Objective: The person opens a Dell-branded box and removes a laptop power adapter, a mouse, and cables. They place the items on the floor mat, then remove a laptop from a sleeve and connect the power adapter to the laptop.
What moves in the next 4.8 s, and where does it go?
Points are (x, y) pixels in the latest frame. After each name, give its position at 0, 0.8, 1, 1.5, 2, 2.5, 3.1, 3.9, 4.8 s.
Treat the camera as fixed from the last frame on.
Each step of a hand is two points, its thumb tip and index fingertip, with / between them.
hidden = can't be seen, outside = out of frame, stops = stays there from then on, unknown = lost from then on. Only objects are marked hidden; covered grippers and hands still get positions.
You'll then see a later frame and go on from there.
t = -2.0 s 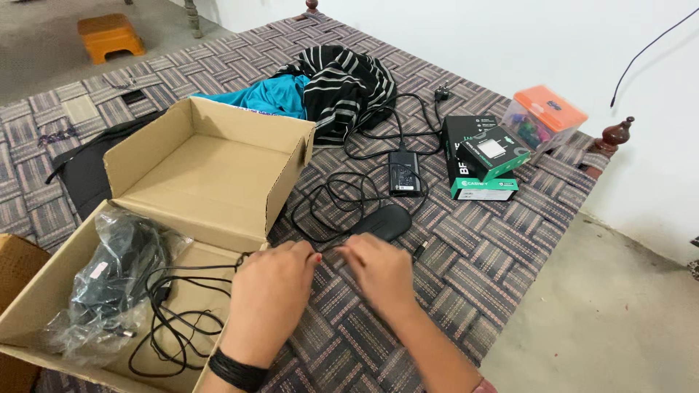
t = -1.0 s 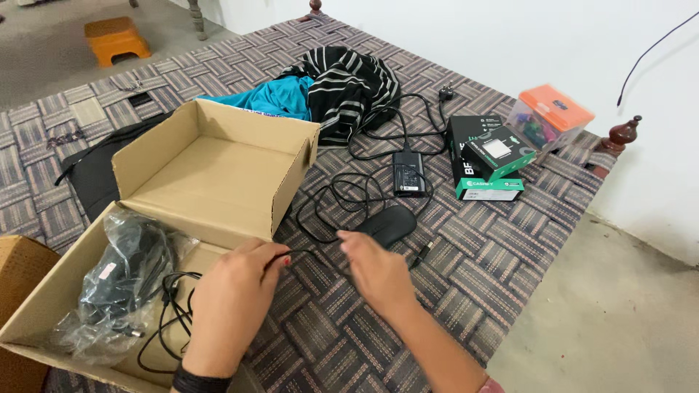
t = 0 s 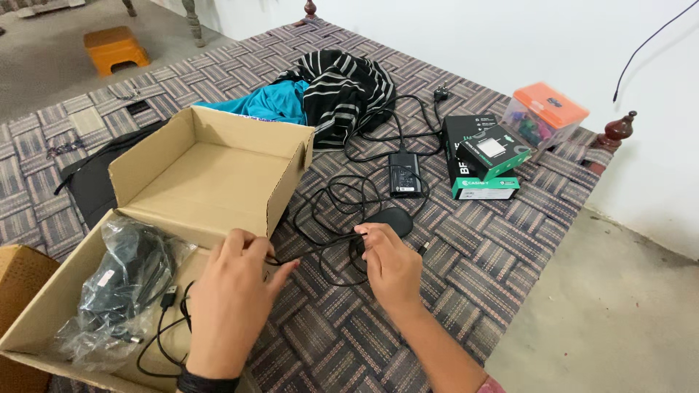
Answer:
thin black USB cable: (311, 253) (319, 252) (319, 244) (244, 237) (281, 247) (240, 219) (259, 201) (257, 207) (255, 214)
left hand: (290, 267)/(269, 252) (287, 260)/(286, 233) (282, 257)/(272, 250) (299, 262)/(306, 242) (270, 255)/(268, 241) (187, 251)/(192, 241) (226, 240)/(218, 224) (206, 250)/(201, 234) (186, 260)/(184, 243)
right hand: (372, 240)/(370, 244) (368, 233)/(378, 241) (371, 232)/(386, 228) (337, 259)/(341, 254) (313, 259)/(321, 244) (328, 162)/(335, 167) (307, 203)/(303, 195) (322, 194)/(321, 197) (344, 181)/(347, 183)

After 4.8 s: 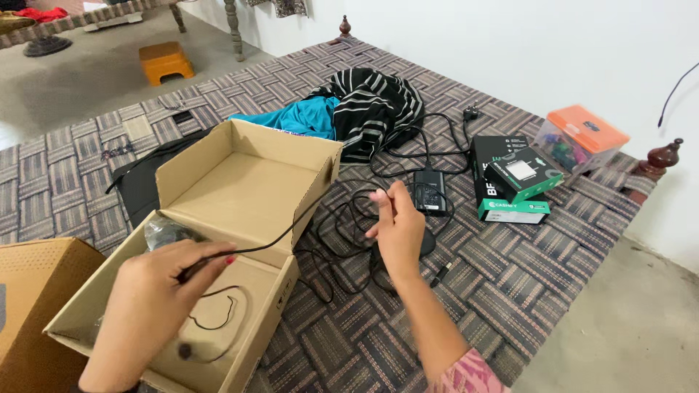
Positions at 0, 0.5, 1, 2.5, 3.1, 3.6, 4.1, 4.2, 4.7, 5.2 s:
thin black USB cable: (295, 224) (292, 224) (269, 276) (287, 263) stops
black power adapter with cord: (164, 236) (164, 236) (164, 236) (161, 266) (46, 260) (20, 307) (74, 316) (84, 315) (134, 284) (128, 276)
clear plastic bag: (162, 231) (162, 231) (162, 231) (169, 258) (72, 261) (86, 288) (124, 296) (125, 302) (158, 274) (154, 267)
left hand: (229, 262)/(228, 246) (259, 269)/(253, 255) (259, 267)/(262, 251) (170, 299)/(133, 288) (101, 287)/(82, 285) (128, 298)/(124, 285) (101, 308)/(98, 298) (95, 312)/(95, 308) (137, 308)/(137, 287) (124, 300)/(127, 290)
right hand: (375, 197)/(378, 200) (316, 243)/(311, 238) (289, 280)/(291, 272) (296, 264)/(286, 253) (203, 299)/(213, 272) (185, 341)/(200, 311) (247, 276)/(266, 270) (240, 290)/(255, 282) (231, 307)/(231, 297) (245, 295)/(275, 270)

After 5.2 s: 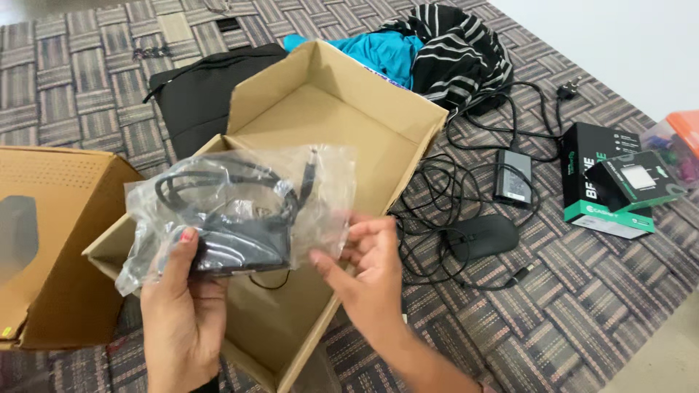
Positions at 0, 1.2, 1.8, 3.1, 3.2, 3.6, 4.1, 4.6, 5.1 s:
black power adapter with cord: (235, 246) (271, 276) (280, 287) (346, 223) (327, 237) (121, 226) (32, 261) (110, 238) (333, 203)
clear plastic bag: (235, 216) (122, 268) (99, 230) (243, 315) stops
left hand: (180, 237)/(182, 225) (95, 254)/(125, 216) (191, 258)/(186, 238) (263, 291)/(190, 199) (288, 310)/(239, 216) (50, 236)/(85, 207) outside/(42, 222) (34, 244)/(90, 196) (317, 229)/(302, 177)
right hand: (315, 256)/(351, 232) (261, 333)/(283, 281) (253, 330)/(297, 238) (400, 213)/(385, 200) (379, 220)/(367, 209) (349, 233)/(354, 215) (462, 168)/(464, 173) (482, 160)/(520, 164) (352, 280)/(380, 208)

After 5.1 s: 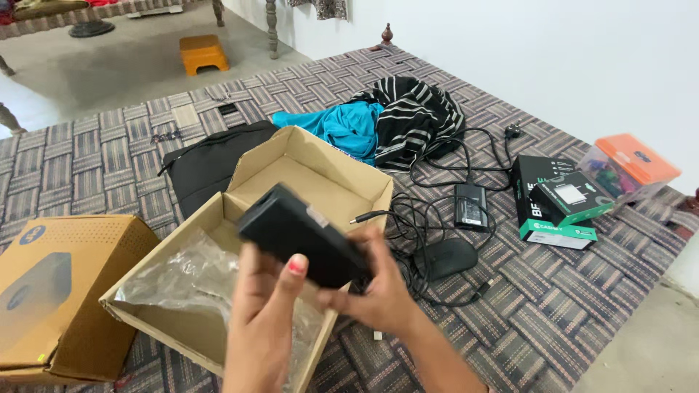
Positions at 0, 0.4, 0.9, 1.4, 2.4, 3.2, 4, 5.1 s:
black power adapter with cord: (304, 240) (495, 172) (469, 200) (443, 213) (435, 218) (445, 209) (419, 207) (419, 207)
clear plastic bag: (202, 289) (202, 289) (202, 289) (202, 289) (202, 289) (202, 289) (202, 289) (185, 311)
plain cardboard box with hinged lid: (268, 235) (268, 235) (268, 235) (268, 235) (268, 235) (268, 235) (297, 266) (252, 233)
left hand: (290, 261)/(279, 223) (378, 291)/(353, 262) (326, 253)/(311, 238) (245, 254)/(240, 224) (86, 281)/(79, 255) (454, 212)/(467, 148) (301, 192)/(301, 163) (150, 309)/(175, 309)
right hand: (322, 301)/(343, 242) (464, 209)/(449, 187) (458, 206)/(468, 206) (386, 224)/(399, 218) (508, 195)/(507, 210) (502, 194)/(499, 215) (264, 354)/(263, 324) outside/(240, 360)

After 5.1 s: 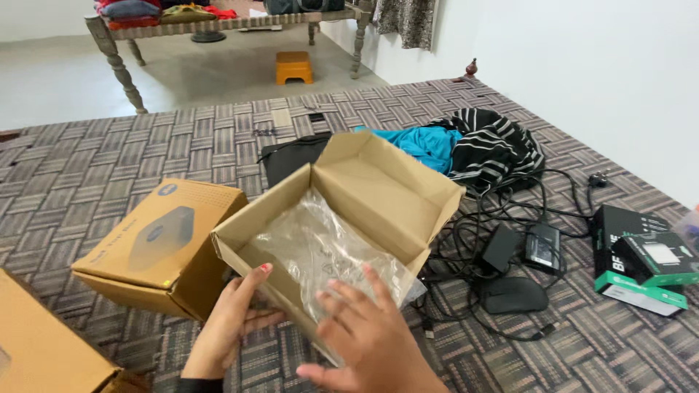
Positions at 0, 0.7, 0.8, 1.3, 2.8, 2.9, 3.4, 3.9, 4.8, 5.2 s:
clear plastic bag: (322, 257) (193, 148) (175, 148) (91, 133) (88, 167) stops
plain cardboard box with hinged lid: (349, 224) (159, 87) (145, 87) (57, 60) (101, 148) stops
orange-brown printed Jio box: (162, 240) (162, 240) (162, 240) (178, 233) (93, 222) stops
black laptop sleeve: (293, 160) (293, 160) (293, 160) (293, 160) (293, 160) (293, 160) (341, 186) (305, 202) (275, 185) (264, 204)
left hand: (259, 269)/(268, 278) (166, 194)/(171, 200) (149, 189)/(162, 195) (218, 270)/(157, 223) (225, 249)/(190, 228) (270, 243)/(234, 227) (342, 265)/(341, 219) (291, 253)/(266, 234) (218, 236)/(198, 206) (321, 200)/(321, 184)
right hand: (309, 356)/(329, 323) (250, 210)/(240, 200) (236, 194)/(224, 183) (175, 166)/(158, 157) (212, 219)/(228, 201) (292, 216)/(305, 200) (409, 217)/(425, 216) (349, 267)/(350, 276) (341, 210)/(350, 201) (337, 220)/(343, 200)

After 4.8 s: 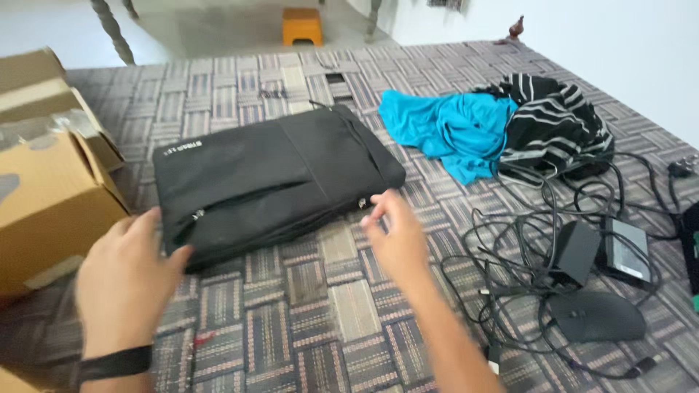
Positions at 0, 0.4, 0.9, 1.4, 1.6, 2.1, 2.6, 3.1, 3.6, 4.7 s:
black laptop sleeve: (278, 180) (264, 201) (263, 208) (282, 240) (283, 220) (285, 223) (295, 226) (281, 230) (201, 235) (259, 221)
left hand: (196, 249)/(168, 206) (340, 200)/(341, 178) (356, 219)/(357, 190) (322, 331)/(330, 299) (327, 290)/(320, 253) (396, 191)/(387, 180) (394, 173)/(386, 175) (342, 190)/(339, 170) (227, 148)/(230, 134) (146, 260)/(177, 241)
right hand: (366, 220)/(380, 208) (358, 226)/(368, 201) (403, 219)/(405, 208) (413, 206)/(406, 189) (401, 184)/(388, 160) (398, 173)/(404, 167) (387, 207)/(407, 194) (360, 189)/(376, 190) (280, 168)/(277, 144) (308, 247)/(233, 260)

